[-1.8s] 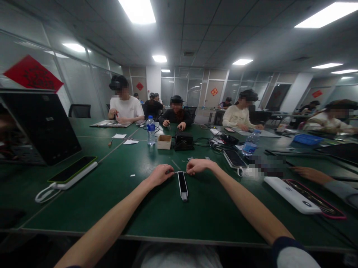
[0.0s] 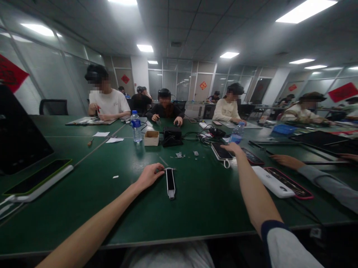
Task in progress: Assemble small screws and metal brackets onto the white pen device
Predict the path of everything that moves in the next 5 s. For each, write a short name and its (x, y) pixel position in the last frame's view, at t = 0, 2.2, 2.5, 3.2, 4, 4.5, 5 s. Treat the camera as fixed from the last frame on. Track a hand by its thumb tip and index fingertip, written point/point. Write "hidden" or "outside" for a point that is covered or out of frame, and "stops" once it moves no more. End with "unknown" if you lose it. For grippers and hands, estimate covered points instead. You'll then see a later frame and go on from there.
right hand: (221, 147)/(227, 148) (225, 152)/(226, 152) (225, 151)/(226, 152) (224, 152)/(226, 151) (225, 151)/(226, 151) (225, 151)/(226, 151) (219, 146)/(220, 144)

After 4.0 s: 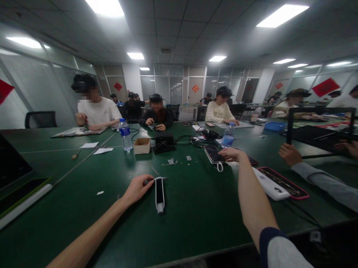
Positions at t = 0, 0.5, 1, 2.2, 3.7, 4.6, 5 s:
right hand: (218, 154)/(219, 154) (218, 154)/(219, 154) (211, 149)/(212, 147) (176, 161)/(177, 159) (180, 161)/(178, 158) (177, 162)/(179, 160) (177, 162)/(179, 159)

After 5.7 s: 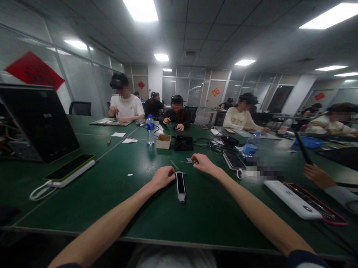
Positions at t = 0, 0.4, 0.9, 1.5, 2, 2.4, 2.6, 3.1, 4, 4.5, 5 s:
right hand: (196, 164)/(192, 161) (190, 173)/(186, 170) (190, 174)/(185, 171) (189, 172)/(184, 169) (188, 174)/(183, 170) (188, 175)/(183, 171) (187, 175)/(182, 171) (186, 174)/(183, 169) (236, 151)/(235, 152) (238, 161)/(236, 157) unknown

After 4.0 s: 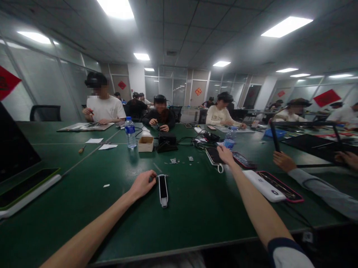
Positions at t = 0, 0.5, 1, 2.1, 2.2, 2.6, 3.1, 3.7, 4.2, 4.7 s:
right hand: (216, 148)/(216, 149) (219, 157)/(217, 153) unknown

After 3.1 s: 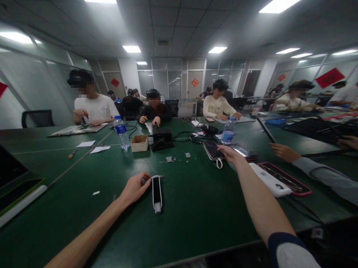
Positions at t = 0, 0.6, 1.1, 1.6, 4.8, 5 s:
right hand: (217, 151)/(213, 147) (217, 151)/(212, 147) (217, 151)/(212, 148) (196, 147)/(195, 144) (212, 152)/(212, 152) (212, 150)/(212, 151)

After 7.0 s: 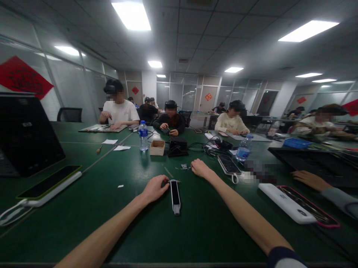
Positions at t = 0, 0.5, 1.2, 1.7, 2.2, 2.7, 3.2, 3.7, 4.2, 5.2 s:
left hand: (169, 184)/(170, 182) (169, 184)/(170, 182) (168, 184)/(169, 182) (167, 177)/(167, 176) (164, 179)/(165, 181) (163, 182)/(165, 184) (166, 183)/(166, 185) stops
right hand: (192, 167)/(193, 168) (192, 167)/(193, 167) (189, 164)/(189, 165) (168, 172)/(167, 173) (176, 176)/(175, 176) (179, 182)/(178, 183) stops

